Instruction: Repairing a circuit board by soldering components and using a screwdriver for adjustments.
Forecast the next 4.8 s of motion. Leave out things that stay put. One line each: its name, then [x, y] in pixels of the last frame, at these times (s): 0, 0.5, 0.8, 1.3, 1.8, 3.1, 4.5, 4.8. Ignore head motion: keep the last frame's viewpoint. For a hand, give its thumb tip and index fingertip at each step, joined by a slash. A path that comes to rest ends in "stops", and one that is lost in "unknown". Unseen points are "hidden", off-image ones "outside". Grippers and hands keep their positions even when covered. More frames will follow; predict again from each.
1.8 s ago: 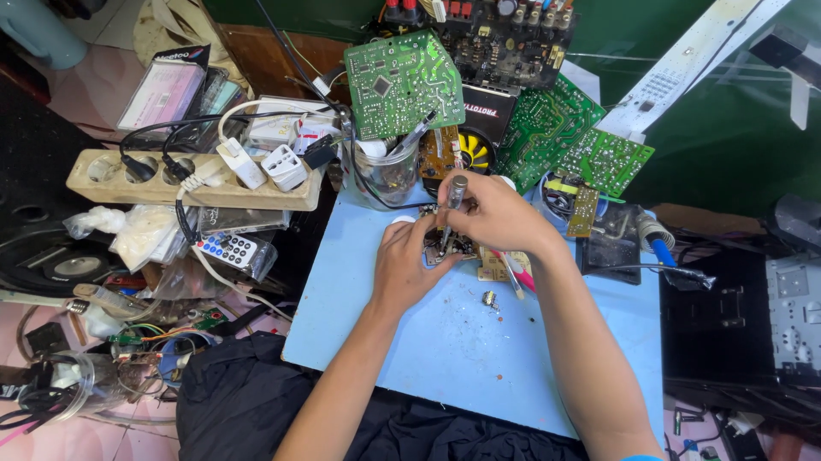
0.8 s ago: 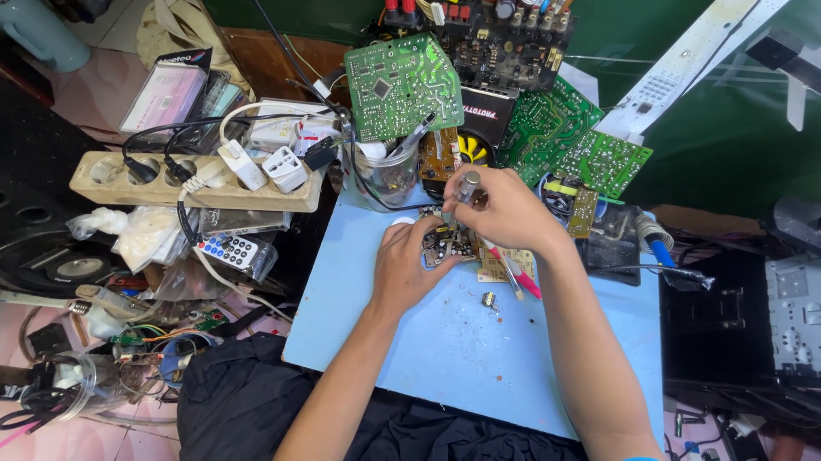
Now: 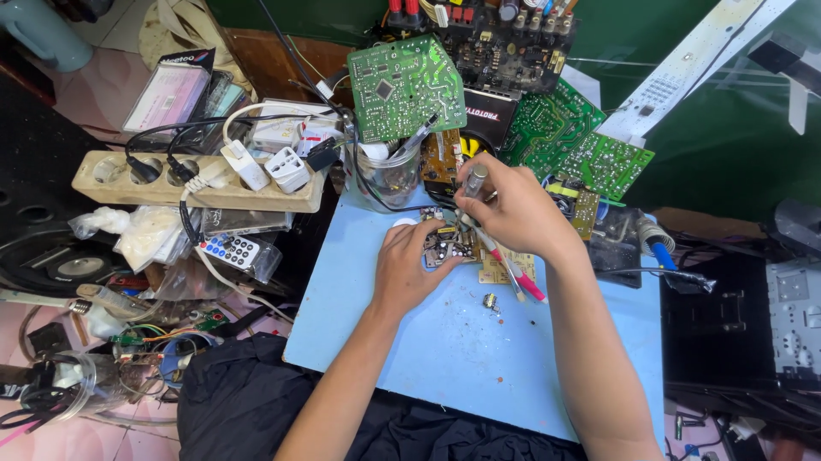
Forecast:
left hand: [456, 257]/[443, 223] [458, 257]/[448, 227] [457, 259]/[449, 229] [461, 258]/[449, 228] [464, 256]/[455, 222] [438, 233]/[446, 229] [441, 237]/[444, 227] [440, 239]/[442, 229]
right hand: [461, 204]/[456, 180] [463, 207]/[457, 189] [462, 193]/[459, 174] [472, 192]/[474, 163] [472, 195]/[471, 163] [457, 208]/[457, 193] stops

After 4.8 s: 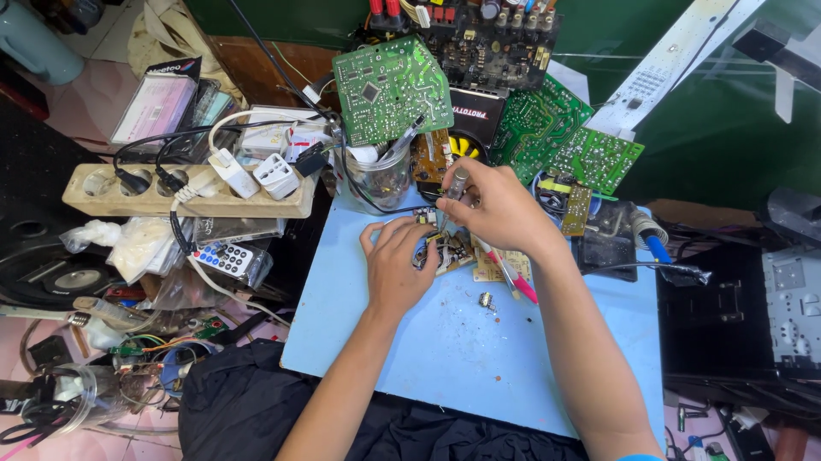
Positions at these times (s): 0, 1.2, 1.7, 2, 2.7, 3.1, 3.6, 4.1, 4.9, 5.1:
clear-handled screwdriver: [454, 199] [449, 209] [449, 206] [451, 201] [440, 213] [449, 201] [443, 216] [443, 225] [449, 224] [453, 223]
left hand: [432, 240]/[434, 230] [452, 258]/[436, 234] [458, 265]/[439, 236] [458, 266]/[437, 237] [460, 266]/[438, 236] [454, 256]/[437, 233] [417, 239]/[433, 233] [416, 235]/[427, 233] [413, 233]/[419, 248] [410, 231]/[416, 246]
right hand: [446, 205]/[445, 191] [443, 216]/[436, 189] [445, 211]/[442, 188] [448, 208]/[444, 185] [432, 221]/[431, 203] [444, 211]/[443, 195] [438, 228]/[446, 208] [442, 243]/[444, 215] [450, 241]/[447, 207] [450, 236]/[446, 203]

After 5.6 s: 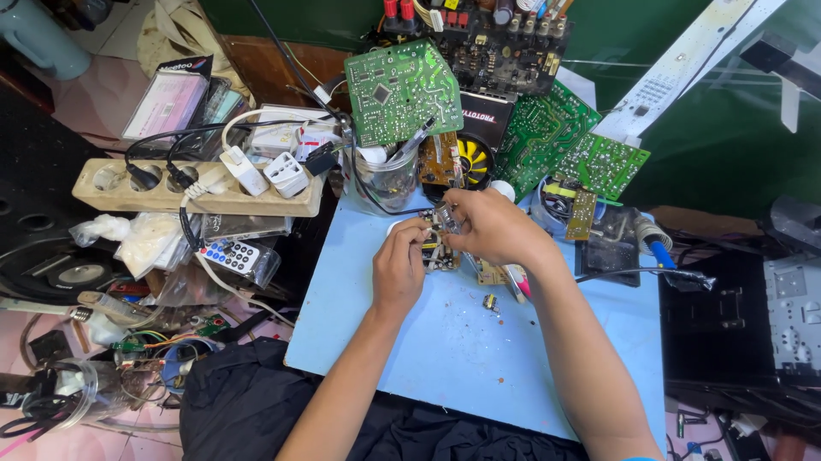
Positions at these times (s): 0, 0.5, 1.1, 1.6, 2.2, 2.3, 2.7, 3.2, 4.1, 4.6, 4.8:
clear-handled screwdriver: [450, 224] [453, 225] [437, 241] [459, 237] [458, 236] [460, 237] [464, 233] [465, 226] [471, 226] stops
left hand: [416, 231]/[422, 245] [420, 231]/[425, 240] [409, 231]/[410, 236] [410, 225]/[412, 240] [413, 234]/[421, 243] [412, 234]/[420, 242] [407, 226]/[415, 224] [419, 234]/[439, 226] stops
right hand: [453, 240]/[448, 216] [447, 242]/[438, 219] [425, 250]/[419, 233] [448, 247]/[444, 213] [445, 241]/[447, 218] [447, 241]/[448, 220] [450, 241]/[449, 215] [450, 239]/[451, 208] [454, 240]/[456, 209] [455, 238]/[453, 202] [454, 236]/[454, 201]

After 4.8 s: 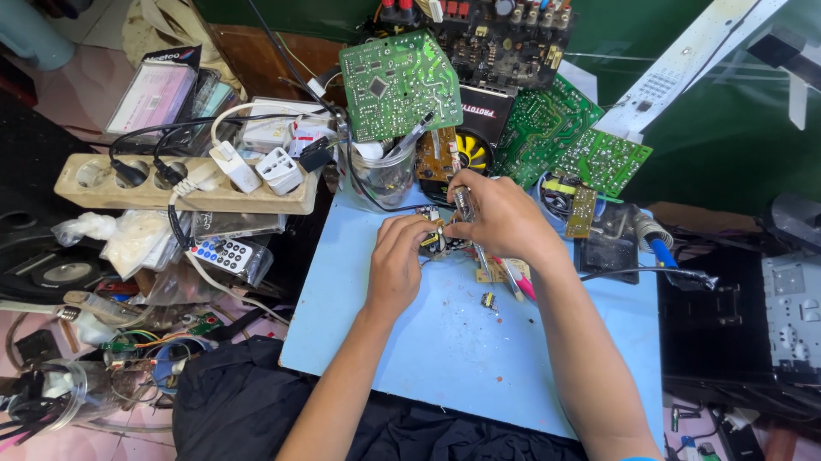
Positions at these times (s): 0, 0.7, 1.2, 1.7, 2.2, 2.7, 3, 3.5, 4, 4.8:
clear-handled screwdriver: [470, 220] [463, 213] [457, 208] [455, 207] [455, 208] [454, 208] [458, 209] [456, 210] [459, 207] [465, 213]
left hand: [420, 230]/[435, 227] [433, 238]/[437, 228] [428, 234]/[431, 227] [430, 237]/[425, 226] [429, 234]/[421, 225] [427, 235]/[410, 220] [423, 232]/[414, 220] [427, 232]/[436, 229] [423, 238]/[443, 233] [428, 233]/[424, 226]

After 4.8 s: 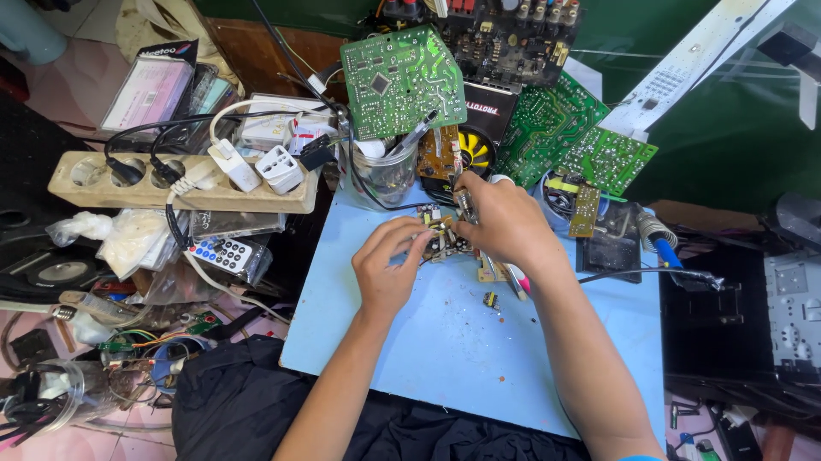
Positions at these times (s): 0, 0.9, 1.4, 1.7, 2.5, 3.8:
clear-handled screwdriver: [468, 214] [482, 182] [463, 185] [460, 189] [458, 189] [471, 184]
small brown circuit board with yellow transformer: [445, 241] [446, 263] [446, 263] [446, 263] [446, 263] [444, 256]
right hand: [461, 228]/[461, 190] [459, 175]/[487, 155] [437, 182]/[470, 163] [430, 185]/[467, 169] [434, 197]/[445, 171] [446, 185]/[463, 178]

